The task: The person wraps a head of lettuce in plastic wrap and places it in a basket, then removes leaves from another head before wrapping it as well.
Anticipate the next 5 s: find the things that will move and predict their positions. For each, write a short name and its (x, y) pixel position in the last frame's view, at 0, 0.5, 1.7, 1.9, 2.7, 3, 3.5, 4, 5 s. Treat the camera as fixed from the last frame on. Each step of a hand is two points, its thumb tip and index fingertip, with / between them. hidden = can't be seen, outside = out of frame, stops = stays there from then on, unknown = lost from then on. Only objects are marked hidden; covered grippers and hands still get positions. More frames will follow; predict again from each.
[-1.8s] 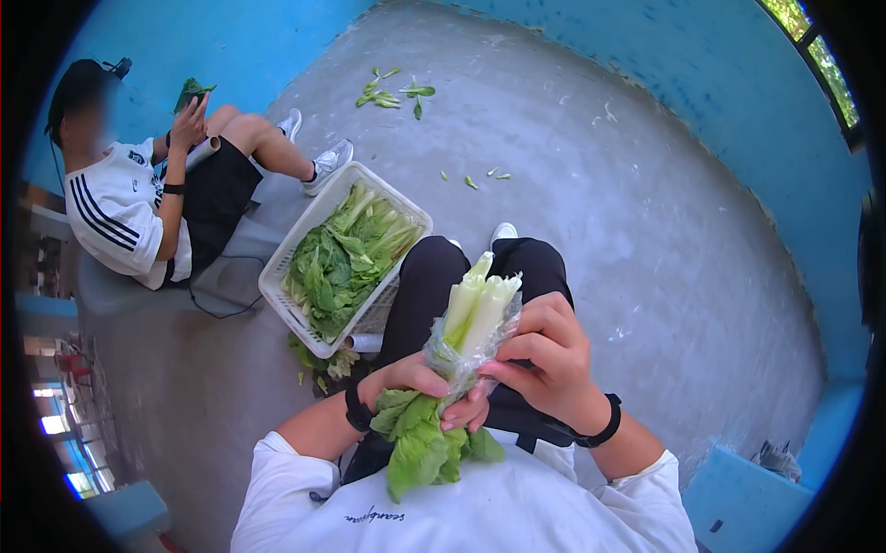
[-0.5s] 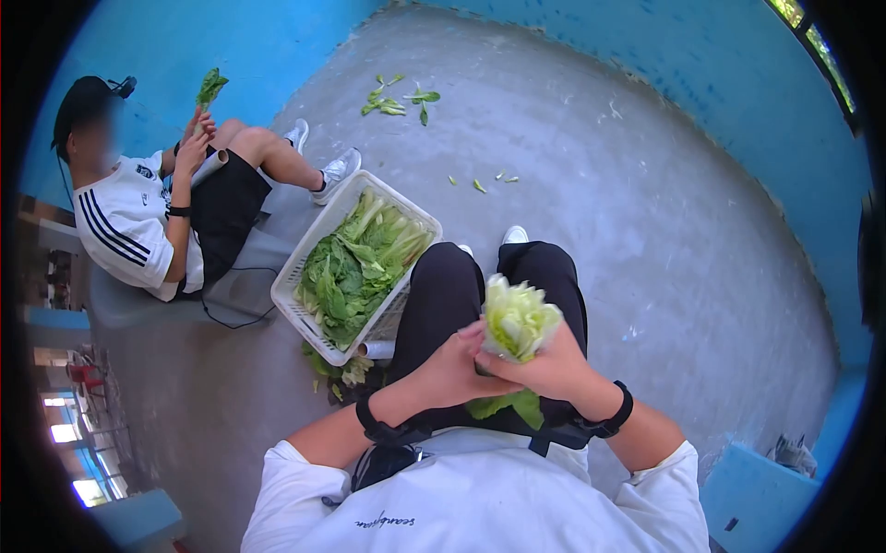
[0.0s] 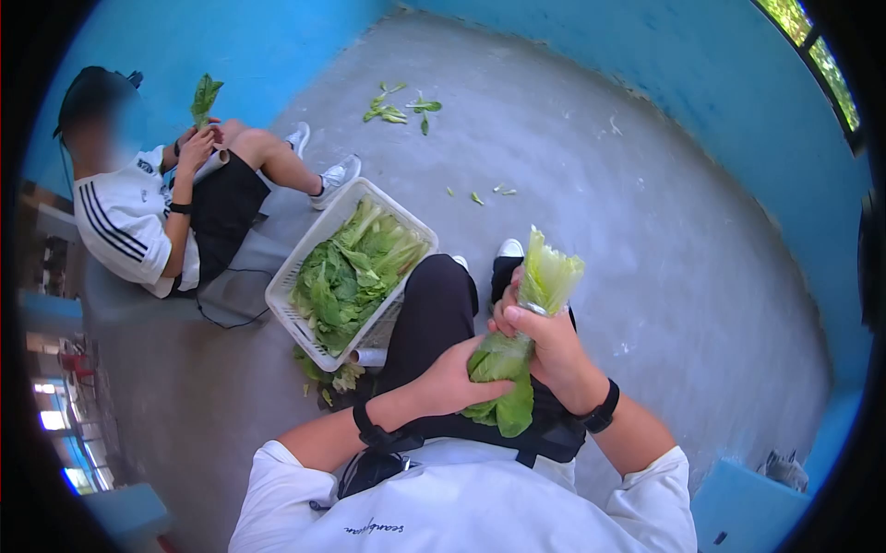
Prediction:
plastic-wrapped lettuce bundle: (523, 329) (433, 337) (301, 339) (222, 351) (303, 403) (308, 382) (306, 374) (310, 365) (317, 363)
left hand: (513, 393)/(511, 345) (439, 366)/(427, 278) (309, 344)/(317, 304) (241, 363)/(226, 331) (299, 395)/(295, 388) (300, 372)/(294, 367) (302, 363)/(297, 359) (309, 355)/(298, 355) (318, 354)/(308, 352)
right hand: (507, 314)/(510, 281) (448, 321)/(425, 293) (418, 325)/(405, 302) (482, 284)/(474, 276) (487, 303)/(478, 302) (497, 303)/(488, 300) (530, 292)/(523, 289) (537, 304)/(536, 306) (561, 326)/(559, 326)

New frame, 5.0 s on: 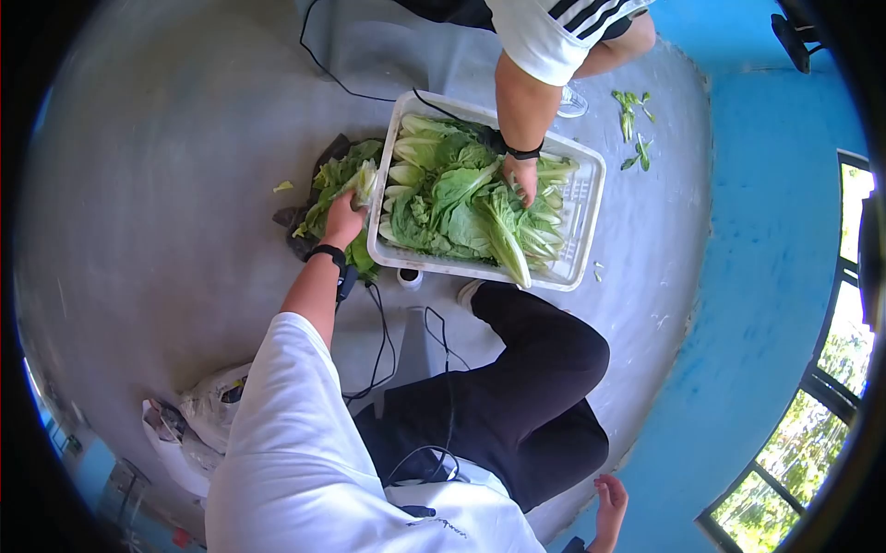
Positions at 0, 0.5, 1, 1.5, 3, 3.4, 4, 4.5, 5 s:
lettuce head: (504, 238) (504, 238) (504, 238) (515, 238) (603, 385) (618, 477) (595, 465) (619, 484) (608, 467)
bunch of loose lettuce leaves: hidden hidden hidden hidden hidden hidden (657, 487) (646, 495) (625, 501)
left hand: (367, 210)/(356, 191) (351, 201)/(342, 182) (482, 261)/(492, 243) (513, 265)/(533, 241) (646, 379)/(651, 358) (617, 485)/(644, 456) (623, 479)/(629, 461) (633, 491)/(646, 474) (616, 477)/(625, 463)
right hand: (603, 484)/(600, 480) (599, 484)/(595, 479) (590, 459)/(599, 448) (589, 443)/(598, 434) (613, 460)/(613, 457) (646, 493)/(655, 482) (651, 491)/(649, 489) (647, 493)/(650, 481) (637, 487)/(641, 478)

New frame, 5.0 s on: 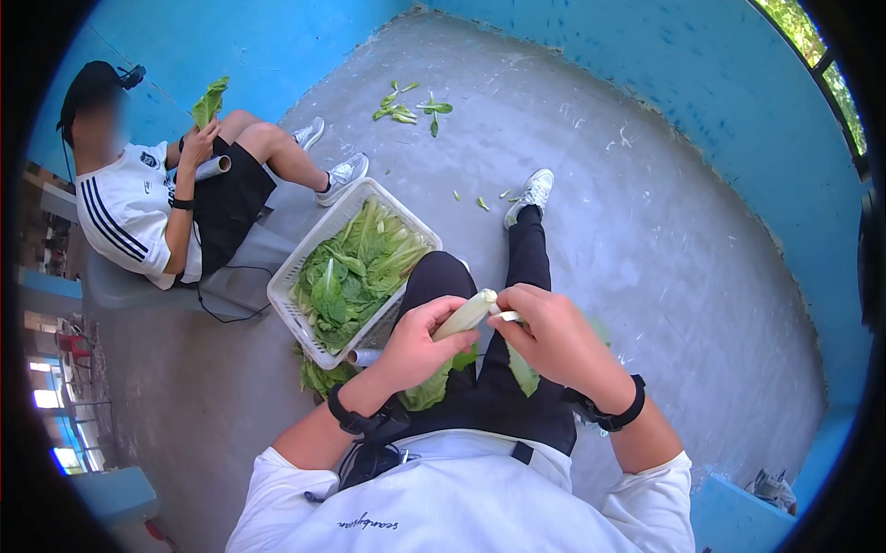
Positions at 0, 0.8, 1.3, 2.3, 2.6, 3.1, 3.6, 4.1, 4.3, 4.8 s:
lettuce head: (447, 340) (414, 367) (385, 343) (404, 343) (381, 348) (413, 339) (423, 342) (419, 344) (420, 345) (434, 345)
bunch of loose lettuce leaves: (526, 348) (528, 332) (507, 318) (530, 330) (533, 340) (492, 331) (501, 334) (512, 335) (513, 336) (500, 324)
left hand: (476, 337)/(479, 315) (452, 363)/(461, 363) (400, 309)/(416, 283) (440, 345)/(445, 341) (406, 333)/(423, 307) (423, 308)/(446, 297) (441, 324)/(442, 300) (448, 329)/(444, 305) stops
right hand: (498, 323)/(499, 309) (503, 348)/(494, 350) (484, 306)/(489, 310) (482, 334)/(482, 316) (514, 306)/(507, 306) (471, 290)/(473, 276) (449, 314)/(454, 304) (460, 317)/(463, 313) (462, 320)/(464, 314) (461, 315)/(466, 299)

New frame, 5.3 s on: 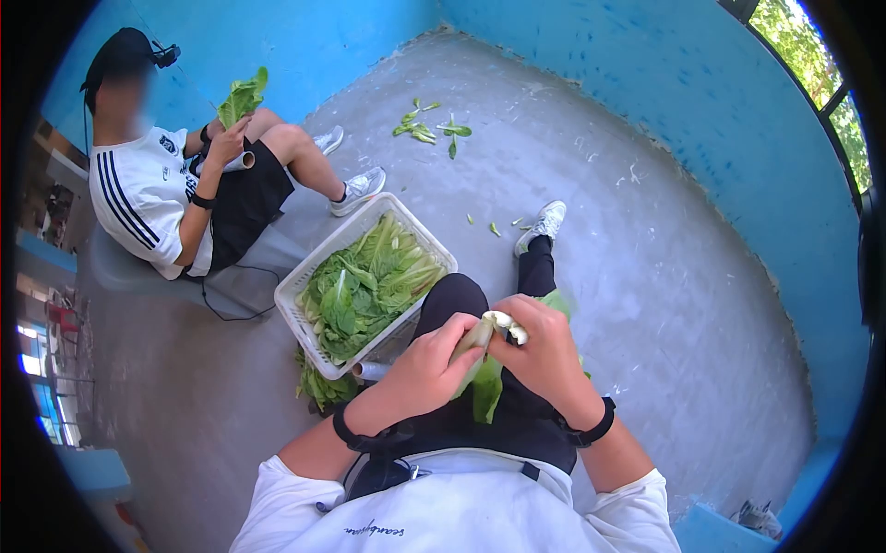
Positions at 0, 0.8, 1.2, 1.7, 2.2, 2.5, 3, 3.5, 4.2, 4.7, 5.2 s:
lettuce head: (471, 348) (443, 363) (475, 355) (477, 345) (475, 360) (439, 350) (463, 365) (479, 366) (451, 375) (395, 370) (426, 374)
bunch of loose lettuce leaves: (533, 346) (535, 365) (524, 377) (533, 383) (570, 346) (576, 374) (530, 371) (522, 383) (551, 355) (520, 384) (499, 384)
left hand: (478, 350)/(479, 329) (470, 352)/(470, 323) (496, 363)/(490, 328) (481, 354)/(482, 337) (467, 368)/(474, 357) (450, 336)/(469, 334) (471, 348)/(480, 337) (491, 372)/(485, 346) (464, 382)/(465, 373) (430, 370)/(446, 357) (454, 352)/(466, 350)
right hand: (493, 335)/(498, 318) (540, 328)/(533, 329) (492, 339)/(496, 326) (506, 344)/(507, 333) (536, 366)/(528, 352) (566, 332)/(558, 325) (541, 336)/(539, 342) (490, 354)/(499, 339) (521, 382)/(511, 367) (534, 372)/(530, 368) (495, 338)/(502, 327)

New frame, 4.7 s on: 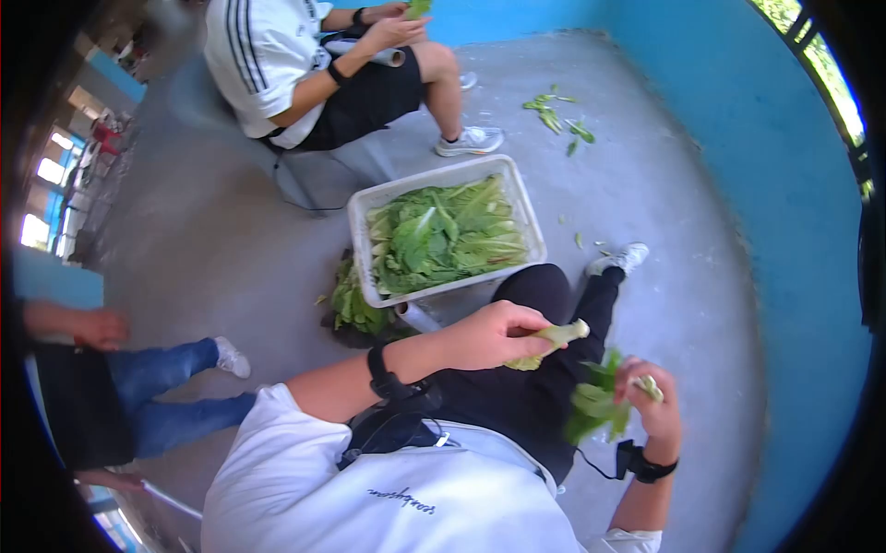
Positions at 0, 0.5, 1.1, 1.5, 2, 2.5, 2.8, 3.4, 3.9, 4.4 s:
lettuce head: (548, 341) (524, 350) (534, 337) (518, 348) (515, 328) (511, 341) (521, 340) (515, 358) (576, 229) (570, 233)
bunch of loose lettuce leaves: (606, 397) (597, 390) (612, 388) (643, 385) (617, 402) (606, 394) (602, 392) (646, 386) (634, 413) (628, 396)
left hand: (547, 351)/(559, 345) (581, 344)/(585, 346) (577, 352)/(578, 343) (569, 360)/(566, 364) (584, 333)/(598, 343) (593, 352)/(591, 354) (583, 362)/(585, 357) (559, 372)/(558, 370) (613, 254)/(602, 226) (609, 428)/(636, 364)
right hand: (623, 391)/(623, 386) (615, 346)/(622, 339) (597, 358)/(606, 344) (614, 380)/(619, 363) (655, 359)/(651, 353) (613, 349)/(613, 344) (592, 356)/(599, 350) (612, 388)/(613, 378) (670, 387)/(662, 378) (692, 374)/(685, 370)

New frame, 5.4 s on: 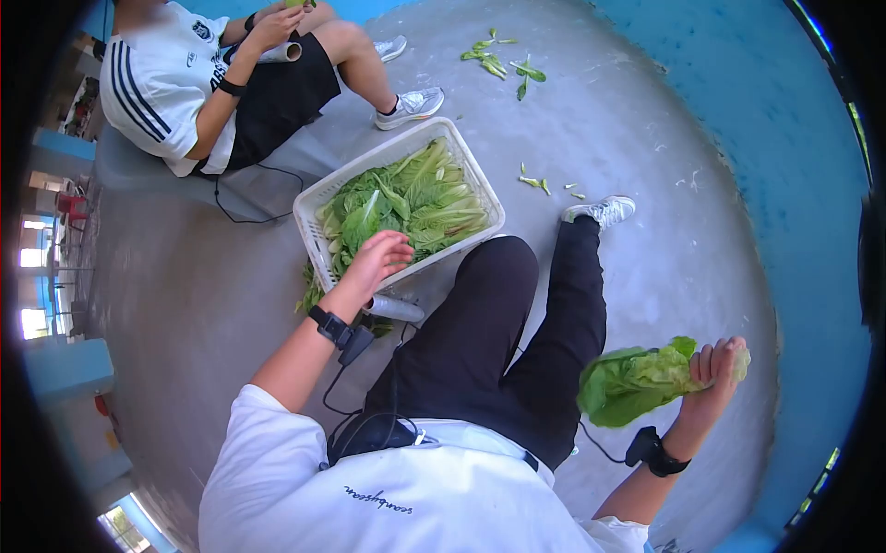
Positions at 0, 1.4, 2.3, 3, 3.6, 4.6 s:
bunch of loose lettuce leaves: (658, 376) (643, 329) (620, 394) (541, 313) (577, 299) (653, 242)
lettuce head: hidden (428, 202) (386, 201) (474, 258) (508, 250) (432, 185)
left hand: (395, 239)/(405, 240) (442, 203)/(437, 202) (397, 198)/(395, 191) (492, 268)/(511, 230) (531, 256)/(546, 222) (415, 174)/(420, 148)
right hand: (737, 356)/(731, 354) (702, 303)/(693, 303) (620, 371)/(624, 367) (516, 269)/(525, 259) (551, 257)/(561, 245) (632, 179)/(636, 154)

